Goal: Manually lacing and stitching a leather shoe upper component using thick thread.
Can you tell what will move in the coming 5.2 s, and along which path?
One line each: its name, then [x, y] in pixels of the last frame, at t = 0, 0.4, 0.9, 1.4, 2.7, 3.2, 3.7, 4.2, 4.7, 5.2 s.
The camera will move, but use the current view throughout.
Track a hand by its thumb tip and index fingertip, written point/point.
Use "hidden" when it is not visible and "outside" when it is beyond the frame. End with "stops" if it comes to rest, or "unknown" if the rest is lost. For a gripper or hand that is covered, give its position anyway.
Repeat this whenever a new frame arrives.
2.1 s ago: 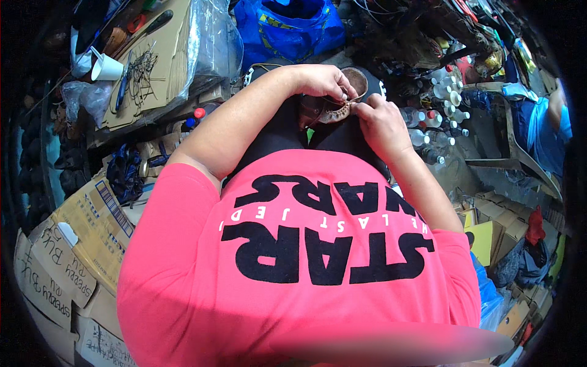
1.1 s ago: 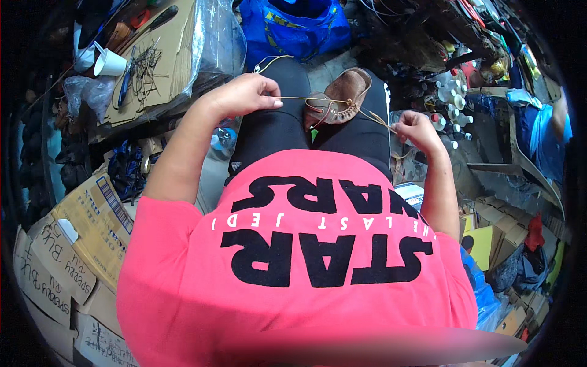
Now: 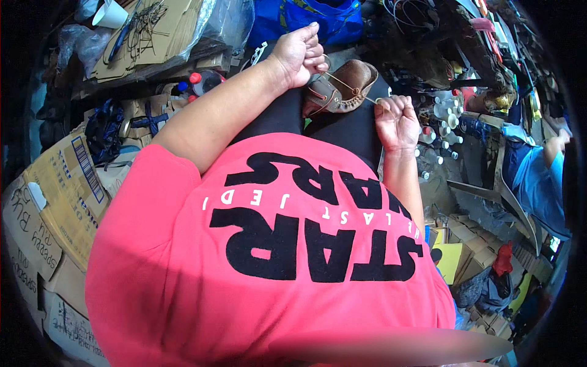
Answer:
thick tan thread: [355, 92] [351, 93] [354, 95] [366, 103] [360, 104] [362, 102] [362, 101] [357, 99] [353, 98] [358, 104]
left hand: [315, 24]/[300, 45] [307, 21]/[292, 41] [340, 55]/[341, 41] [363, 94]/[359, 88] [365, 97]/[361, 93] [365, 97]/[361, 93] [361, 96]/[360, 94] [357, 95]/[360, 95] [351, 97]/[358, 98] [342, 95]/[343, 84]
right hand: [413, 95]/[407, 101] [414, 102]/[406, 114] [407, 113]/[405, 109] [393, 114]/[392, 112] [371, 114]/[368, 110] [371, 115]/[374, 110] [385, 100]/[383, 95] [367, 108]/[368, 101] [370, 106]/[362, 104] [425, 116]/[418, 117]

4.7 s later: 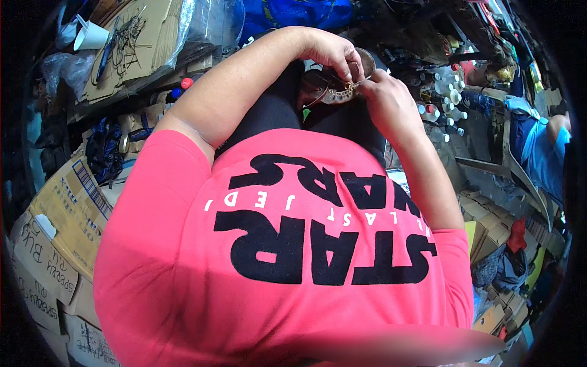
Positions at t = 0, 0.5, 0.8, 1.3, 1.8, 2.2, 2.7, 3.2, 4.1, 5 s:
brown leather shoe upper: [334, 85] [344, 79] [338, 80] [338, 80] [338, 80] [338, 80] [347, 86] [342, 98] [339, 94] [338, 94]
thick tan thread: [352, 85] [358, 91] [353, 83] [353, 83] [352, 84] [356, 86] [356, 86] [360, 98] [360, 100] [358, 95]
left hand: [350, 84]/[358, 84] [340, 82]/[341, 71] [323, 44]/[321, 40] [289, 2]/[279, 27] [269, 2]/[271, 20] [293, 83]/[302, 51] [332, 117]/[328, 97] [366, 86]/[367, 68] [351, 86]/[363, 83] [351, 90]/[368, 80]
right hand: [371, 91]/[362, 90] [428, 97]/[422, 99] [493, 139]/[487, 118] [424, 144]/[426, 150] [432, 167]/[431, 172] [438, 108]/[442, 91] [359, 76]/[369, 72] [360, 108]/[368, 110] [381, 110]/[373, 99] [370, 102]/[365, 95]

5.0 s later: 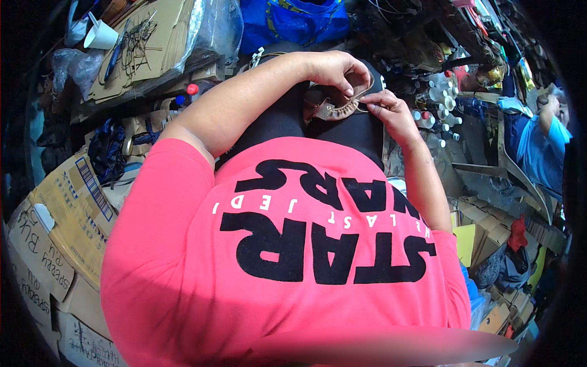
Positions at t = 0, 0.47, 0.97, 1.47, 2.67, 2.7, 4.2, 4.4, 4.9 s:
left hand: [348, 96]/[365, 86] [322, 81]/[343, 75] [332, 99]/[334, 96] [325, 100]/[329, 98] [333, 90]/[341, 91] [333, 91]/[341, 91] [346, 101]/[346, 95] [329, 87]/[324, 82] [348, 96]/[346, 92]
right hand: [367, 107]/[362, 101] [363, 116]/[360, 103] [364, 120]/[360, 106] [364, 121]/[360, 107] [372, 114]/[362, 104] [372, 113]/[362, 103] [358, 104]/[361, 104] [365, 106]/[369, 107] [364, 106]/[370, 107]

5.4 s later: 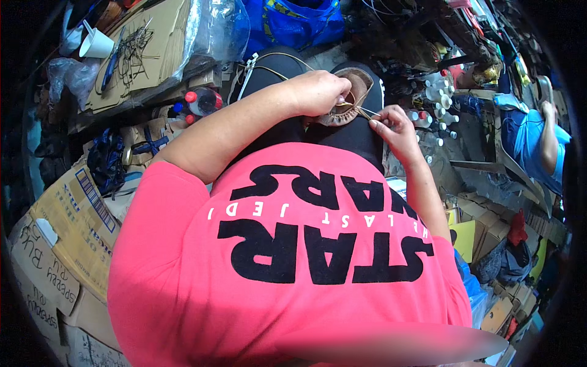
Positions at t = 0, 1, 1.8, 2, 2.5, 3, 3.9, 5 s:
brown leather shoe upper: [345, 101] [337, 101] [337, 101] [337, 101] [337, 101] [337, 101] [332, 106] [330, 106]
left hand: [342, 100]/[337, 98] [297, 87]/[297, 86] [148, 46]/[143, 42] [69, 67]/[62, 67] [291, 90]/[283, 90] [241, 68]/[235, 74] [351, 107]/[349, 99] [344, 104]/[356, 93]
right hand: [371, 124]/[375, 120] [383, 115]/[380, 113] [447, 156]/[447, 151] [474, 194]/[478, 193] [367, 125]/[369, 127] [382, 127]/[384, 137] [366, 112]/[364, 106] [361, 109]/[357, 106]

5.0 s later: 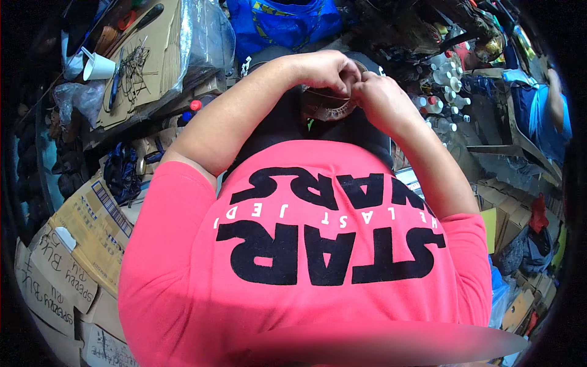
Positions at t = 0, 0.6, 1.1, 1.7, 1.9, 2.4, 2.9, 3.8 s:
brown leather shoe upper: [330, 99] [335, 93] [334, 93] [343, 89] [349, 92] [346, 94] [338, 95] [335, 103]
left hand: [343, 95]/[355, 83] [282, 93]/[270, 93] [274, 35]/[265, 62] [340, 123]/[337, 102] [339, 122]/[340, 106] [335, 124]/[326, 105] [340, 126]/[327, 112] [349, 91]/[356, 82]
right hand: [360, 99]/[357, 96] [377, 104]/[385, 103] [418, 88]/[416, 114] [374, 86]/[371, 61] [355, 84]/[360, 72] [357, 93]/[369, 85] [349, 80]/[362, 75] [370, 112]/[366, 103]

